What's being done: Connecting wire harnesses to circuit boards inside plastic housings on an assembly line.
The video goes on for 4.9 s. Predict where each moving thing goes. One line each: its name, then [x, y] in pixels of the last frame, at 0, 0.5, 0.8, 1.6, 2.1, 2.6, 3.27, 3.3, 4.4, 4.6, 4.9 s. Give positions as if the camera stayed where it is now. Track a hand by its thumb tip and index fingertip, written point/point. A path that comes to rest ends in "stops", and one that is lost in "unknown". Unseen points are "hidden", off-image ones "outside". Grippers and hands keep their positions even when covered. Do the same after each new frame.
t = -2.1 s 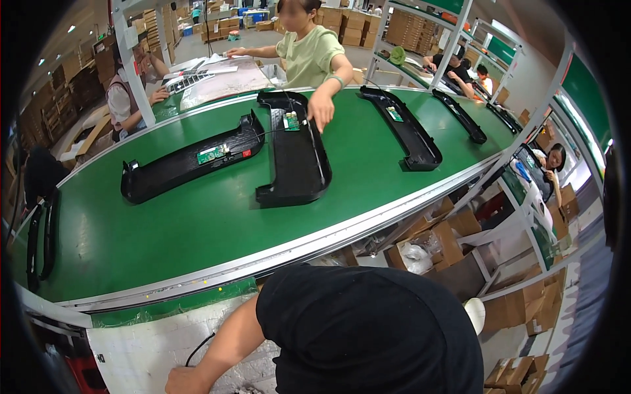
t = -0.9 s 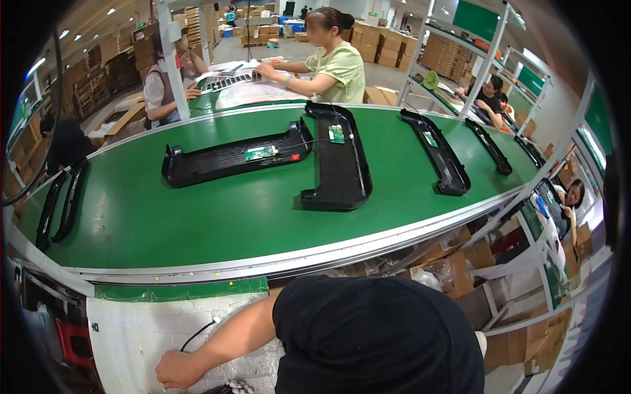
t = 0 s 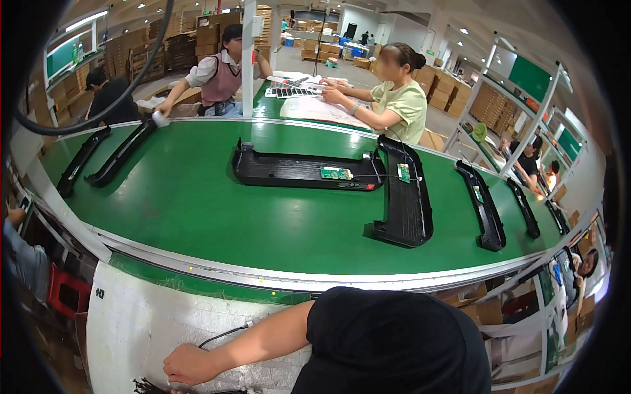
bundle of black wire harnesses with white connectors: [173, 389] [179, 392] [179, 392] [179, 393] outside outside outside outside outside stops
right hand: [175, 379]/[179, 374] [176, 380]/[181, 376] [176, 380]/[180, 376] [176, 380]/[180, 376] [179, 389]/[182, 384] stops

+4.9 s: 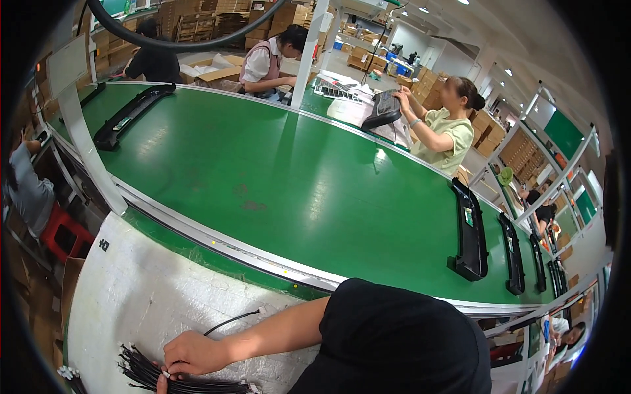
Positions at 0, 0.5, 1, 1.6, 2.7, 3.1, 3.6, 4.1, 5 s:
bundle of black wire harnesses with white connectors: [178, 383] [175, 379] [181, 384] [180, 383] [190, 387] [190, 387] [189, 390] [191, 393] outside
single black wire harness: [227, 321] [228, 321] [227, 322] [228, 321] [229, 319] hidden hidden hidden [193, 325]
black plastic housing with green circuit board: hidden hidden hidden hidden [211, 127] [211, 127] [231, 144] [242, 161] outside
left hand: [171, 393]/[162, 372] outside/[162, 373] [170, 392]/[162, 371] [173, 393]/[164, 370] [163, 371]/[157, 360] [163, 370]/[157, 360] [171, 375]/[162, 362] [168, 372]/[162, 361] outside
right hand: [175, 372]/[176, 368] [176, 373]/[177, 368] [175, 372]/[176, 368] [175, 372]/[176, 368] [180, 371]/[179, 364] [163, 242]/[162, 237] [209, 144]/[218, 140] [223, 150]/[228, 144] [178, 376]/[168, 376]

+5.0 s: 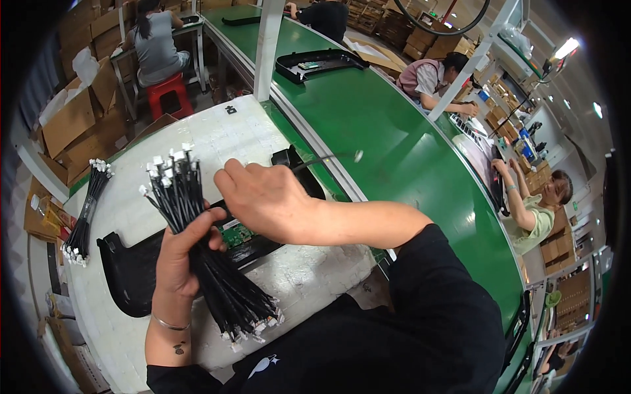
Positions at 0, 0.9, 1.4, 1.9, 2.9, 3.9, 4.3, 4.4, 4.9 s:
bundle of black wire harnesses with white connectors: [204, 251] [216, 250] [208, 249] [189, 245] [194, 252] [195, 235] [142, 186] [111, 150] [218, 235]
single black wire harness: [301, 165] [232, 216] [296, 202] [302, 200] [311, 191] [328, 185] [383, 166] [438, 165] hidden
black plastic housing with green circuit board: [207, 241] [207, 241] [207, 241] [207, 241] [207, 241] [265, 225] [290, 195] [343, 172] [445, 169]
left hand: [207, 216]/[208, 205] [230, 221]/[226, 212] [204, 210]/[215, 206] [223, 222]/[222, 224] [224, 235]/[223, 229] [210, 237]/[212, 232] [130, 216]/[139, 169] [131, 220]/[145, 163] [222, 199]/[221, 199]
right hand: [242, 197]/[240, 187] [263, 219]/[263, 214] [285, 210]/[285, 207] [283, 215]/[283, 211] [281, 219]/[284, 213] [263, 264]/[263, 245] [309, 237]/[315, 228] [349, 215]/[359, 211] [431, 184]/[440, 181]

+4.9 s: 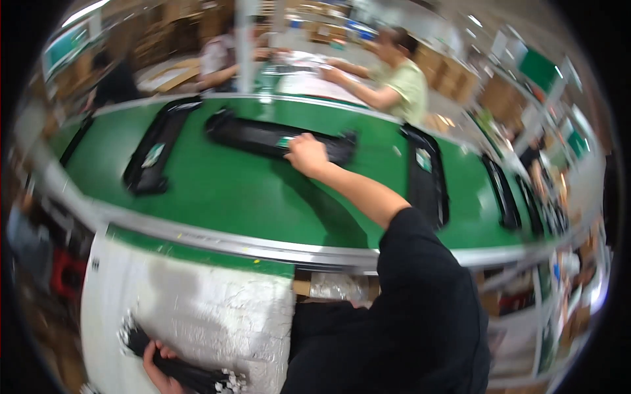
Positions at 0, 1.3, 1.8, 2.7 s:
bundle of black wire harnesses with white connectors: [177, 366] [175, 365] [163, 369] [148, 345]
left hand: [151, 342]/[152, 341] [152, 347]/[153, 340] [134, 356]/[133, 346] [155, 351]/[157, 339]
right hand: [285, 156]/[290, 145] [120, 289]/[117, 282] [122, 351]/[130, 354] [118, 336]/[124, 341]

